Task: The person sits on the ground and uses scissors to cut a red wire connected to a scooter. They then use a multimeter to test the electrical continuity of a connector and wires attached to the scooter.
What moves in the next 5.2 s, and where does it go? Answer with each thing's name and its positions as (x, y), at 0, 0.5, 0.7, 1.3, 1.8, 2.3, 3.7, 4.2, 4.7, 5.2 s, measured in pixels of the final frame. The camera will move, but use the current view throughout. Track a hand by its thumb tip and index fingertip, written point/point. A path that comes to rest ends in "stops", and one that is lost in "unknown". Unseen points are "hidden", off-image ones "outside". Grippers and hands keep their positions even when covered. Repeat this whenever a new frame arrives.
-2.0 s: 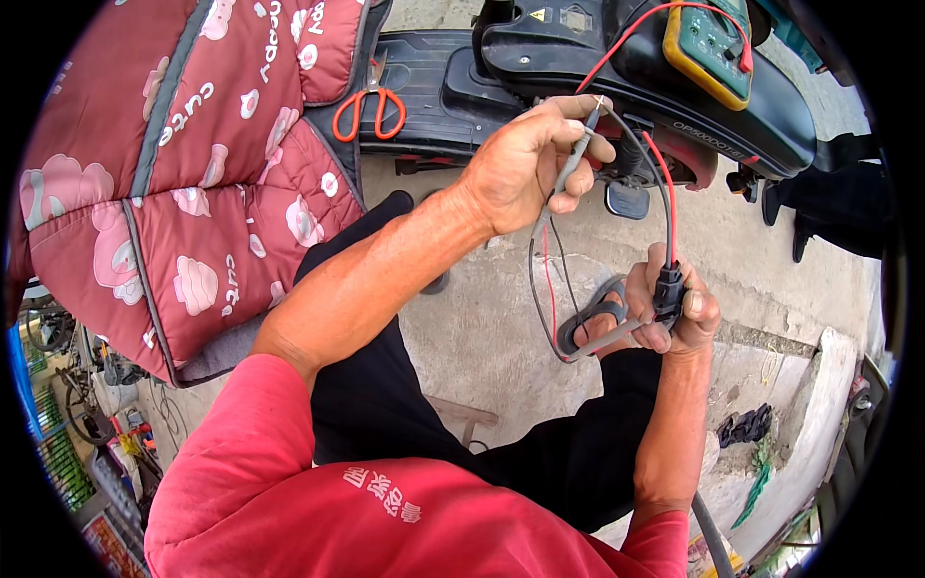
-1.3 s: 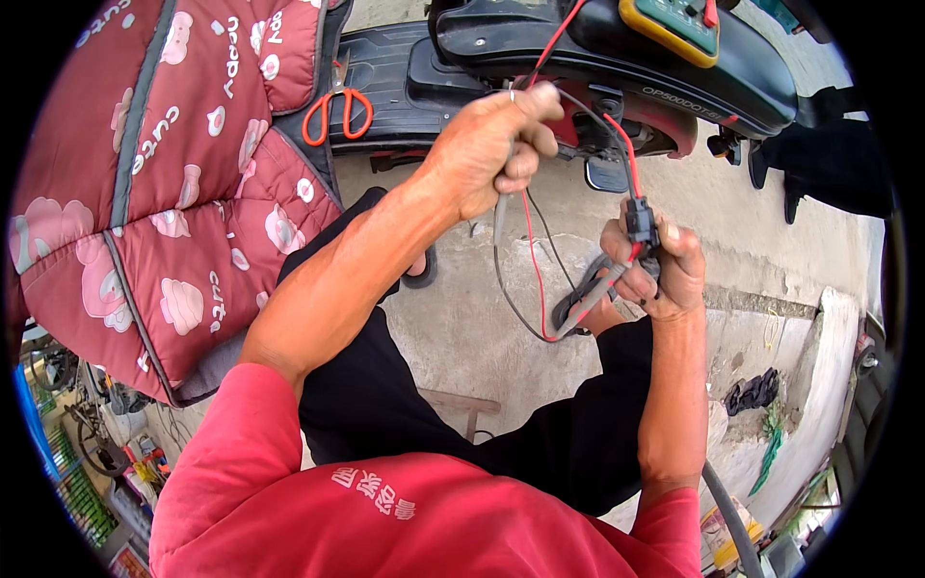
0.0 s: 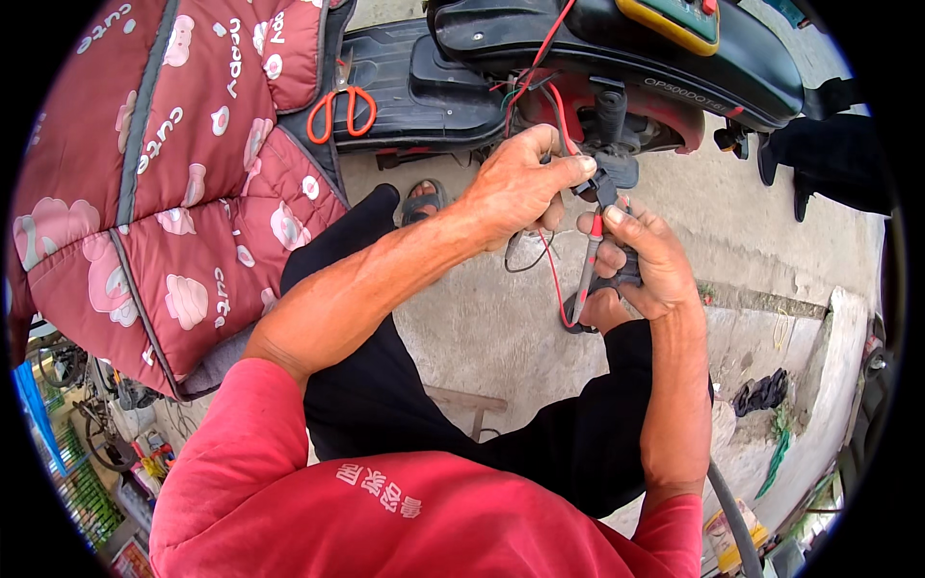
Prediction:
gray multimeter probe with black lead: (516, 238) (517, 248) (522, 248) (539, 222) (533, 237) (543, 255) (537, 214) (539, 215) (540, 221) (530, 204)
gray multimeter probe with red tip: (588, 266) (597, 257) (604, 261) (614, 264) (610, 264) hidden (622, 261) (621, 263) (621, 264) (646, 261)
black connector with long red and black wires: (596, 186) (594, 189) (595, 189) (593, 188) (594, 187) (598, 193) (595, 188) (595, 190) (598, 191) (633, 186)
dark gray socket with short wire stubs: (627, 267) (627, 262) (626, 260) hidden hidden hidden hidden hidden hidden (654, 250)
left hand: (592, 164)/(577, 171) (595, 180)/(586, 181) (592, 176)/(586, 191) (583, 170)/(583, 197) (584, 167)/(589, 193) (594, 171)/(590, 186) (577, 158)/(578, 183) (577, 162)/(585, 183) (583, 163)/(592, 187) (556, 125)/(571, 168)
right hand: (610, 211)/(594, 206) (609, 214)/(610, 212) (610, 208)/(610, 208) (603, 206)/(603, 205) (591, 208)/(592, 206) (587, 205)/(594, 200) (600, 212)/(606, 187) (602, 213)/(601, 180) (603, 210)/(593, 181) (637, 207)/(626, 174)

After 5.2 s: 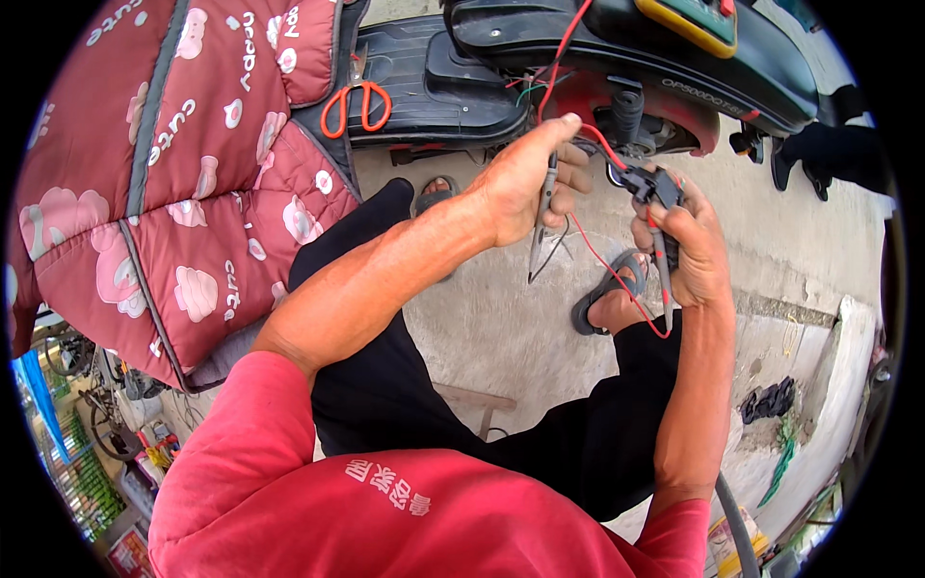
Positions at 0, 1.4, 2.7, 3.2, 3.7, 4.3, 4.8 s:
gray multimeter probe with black lead: (545, 202) (544, 186) (518, 164) (527, 187) (571, 193) (525, 245) (539, 213)
gray multimeter probe with red tip: (661, 263) (690, 277) (686, 276) (679, 263) (648, 258) (642, 253) (627, 266)
black connector with long red and black wires: (649, 186) (689, 195) (681, 201) (678, 187) (640, 177) (636, 174) (607, 174)
dark gray socket with short wire stubs: (669, 251) (699, 265) (695, 270) (691, 256) (660, 247) (656, 245) (640, 257)
left hand: (572, 122)/(586, 167) (560, 122)/(580, 128) (537, 89)/(547, 88) (548, 115)/(560, 118) (620, 189)/(629, 160) (613, 173)/(613, 153) (587, 137)/(587, 126)
right hand: (653, 208)/(641, 174) (702, 227)/(677, 178) (692, 231)/(673, 182) (690, 215)/(669, 174) (648, 201)/(637, 168) (643, 202)/(635, 167) (627, 211)/(618, 184)

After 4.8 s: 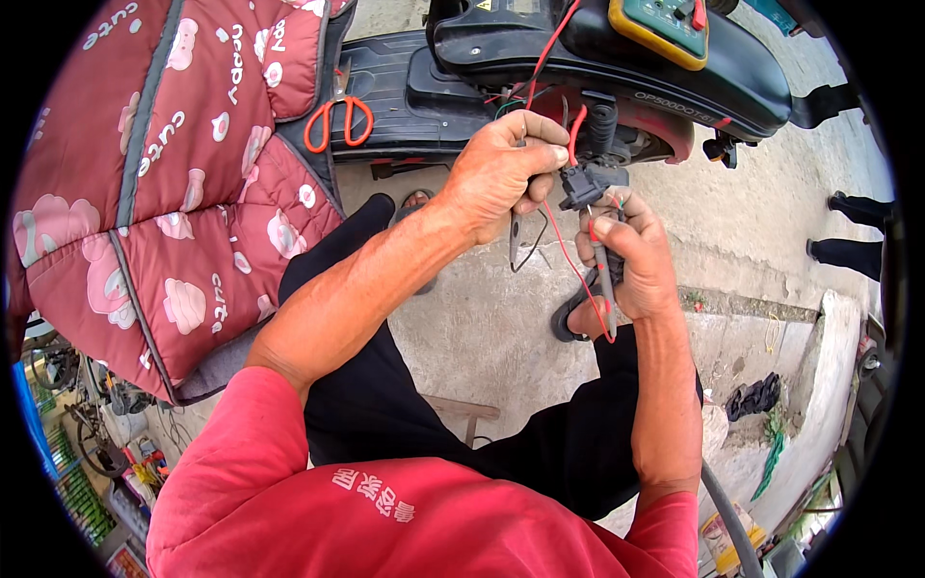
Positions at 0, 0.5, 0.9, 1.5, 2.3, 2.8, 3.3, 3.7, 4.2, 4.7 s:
gray multimeter probe with black lead: (516, 224) (515, 227) hidden hidden hidden hidden hidden hidden hidden (563, 218)
gray multimeter probe with red tip: (603, 272) (629, 245) (634, 227) (604, 198) (601, 185) (616, 174) (641, 213) (646, 207) (634, 213) (635, 217)
black connector with long red and black wires: (581, 185) (556, 217) (578, 249) (574, 276) (554, 269) (551, 269) (576, 255) (580, 264) stops
dark gray socket with short wire stubs: (614, 263) (642, 238) (646, 228) (618, 211) (640, 212) (600, 230) (656, 212) (659, 210) (645, 209) (646, 213)
left hand: (562, 151)/(562, 139) (559, 180)/(566, 173) (603, 254)/(594, 244) (609, 238)/(585, 251) (593, 235)/(561, 233) (588, 248)/(576, 232) (588, 223)/(597, 214) (595, 232)/(602, 226) (594, 227)/(596, 219) (594, 235)/(601, 227)
right hand: (600, 219)/(592, 194) (642, 195)/(623, 178) (651, 179)/(637, 166) (640, 185)/(608, 160) (660, 177)/(627, 182) (628, 192)/(577, 187) (693, 185)/(647, 167) (702, 193)/(655, 174) (678, 177)/(629, 164) (672, 175)/(629, 162)

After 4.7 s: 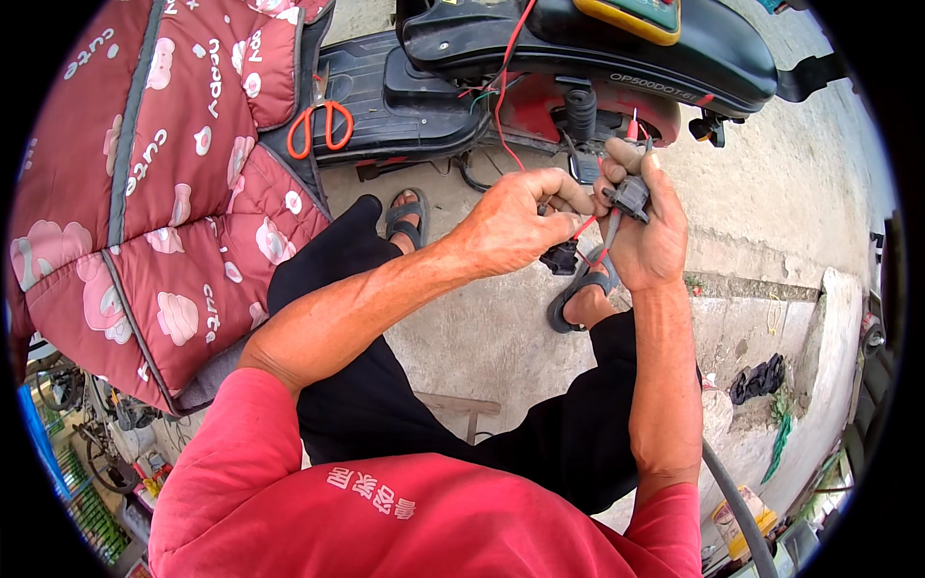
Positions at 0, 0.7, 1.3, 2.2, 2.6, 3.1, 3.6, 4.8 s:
gray multimeter probe with black lead: (543, 208) (542, 211) (543, 212) (499, 232) (516, 219) (541, 201) (568, 181) (528, 277)
gray multimeter probe with red tip: (619, 202) (616, 203) (615, 202) (618, 207) (616, 206) (615, 205) (615, 203) (606, 165)
dark gray socket with short wire stubs: (630, 198) (625, 200) (623, 199) (627, 194) (628, 193) (624, 194) (624, 193) (605, 203)
left hand: (576, 223)/(584, 215) (574, 228)/(585, 222) (578, 227)/(586, 217) (548, 172)/(546, 166) (551, 154)/(558, 151) (557, 157)/(571, 143) (570, 181)/(583, 166) (588, 215)/(569, 213)
right hand: (655, 157)/(610, 146) (650, 159)/(608, 147) (649, 161)/(605, 147) (649, 157)/(608, 146) (649, 157)/(608, 145) (647, 156)/(607, 145) (646, 158)/(606, 144) (624, 167)/(588, 161)

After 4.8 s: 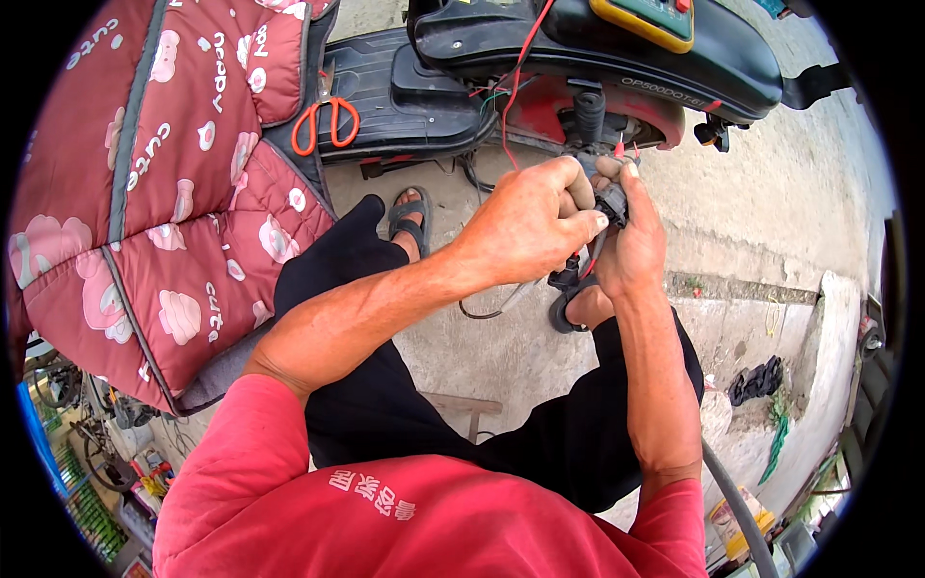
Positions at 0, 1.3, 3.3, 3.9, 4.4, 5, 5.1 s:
gray multimeter probe with black lead: (538, 277) (557, 303) (562, 298) (563, 286) (556, 284) (545, 266) (540, 265)
gray multimeter probe with red tip: (614, 168) (569, 161) (558, 172) (556, 197) (554, 202) (574, 198) (571, 198)
black connector with long red and black wires: (567, 275) (542, 286) hidden hidden (493, 250) (504, 229) (505, 232)
dark gray socket with short wire stubs: (613, 205) (592, 223) (596, 233) (599, 224) (577, 237) (572, 246) (566, 247)
left hand: (598, 217)/(579, 215) (557, 131)/(565, 143) (573, 166)/(576, 155) (574, 156)/(578, 156) (559, 140)/(575, 148) (495, 87)/(550, 124) (493, 86)/(551, 123)
right hand: (633, 169)/(597, 163) (610, 175)/(576, 185) (617, 177)/(597, 212) (618, 171)/(600, 201) (578, 193)/(554, 188) (555, 219)/(548, 200) (549, 221)/(544, 202)

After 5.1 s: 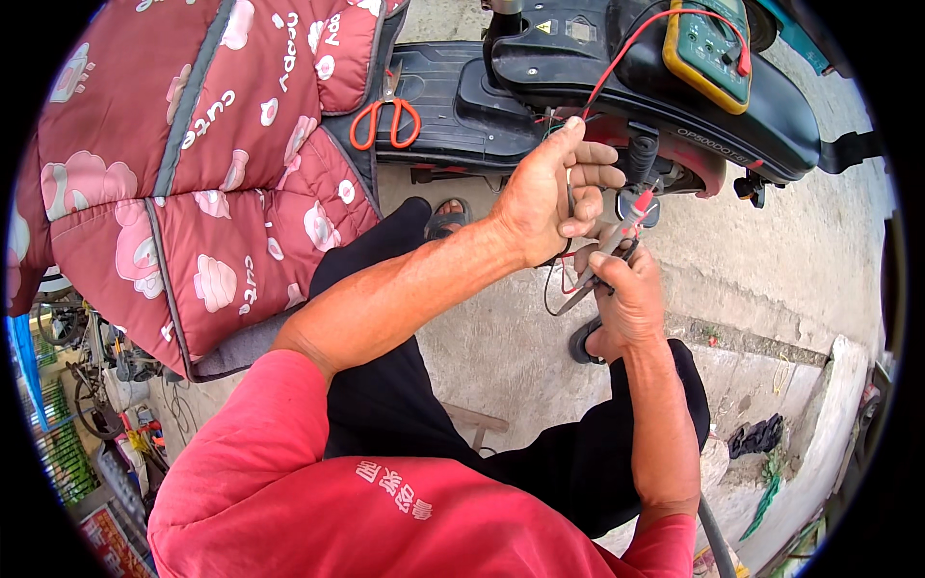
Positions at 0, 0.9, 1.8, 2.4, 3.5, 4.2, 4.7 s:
gray multimeter probe with black lead: (581, 293) (598, 285) (607, 289) (641, 305) (601, 322) (611, 253) (605, 237)
gray multimeter probe with red tip: (619, 236) (632, 222) (651, 223) (697, 227) (653, 229) (650, 213) (632, 186)
black connector with long red and black wires: (554, 257) (560, 245) (571, 245) (606, 265) (578, 266) (493, 157) (517, 146)
dark gray socket with short wire stubs: (607, 280) (619, 272) (644, 267) (692, 275) (654, 281) (625, 252) (612, 221)
left hand: (566, 119)/(612, 162) (574, 141)/(580, 154) (575, 164)/(561, 142) (584, 169)/(579, 170) (598, 283)/(600, 269) (505, 143)/(507, 143) (534, 114)/(539, 127)
right hand: (596, 254)/(593, 235) (617, 242)/(607, 232) (648, 235)/(636, 234) (702, 246)/(682, 239) (658, 247)/(644, 242) (617, 218)/(625, 226) (605, 179)/(598, 167)

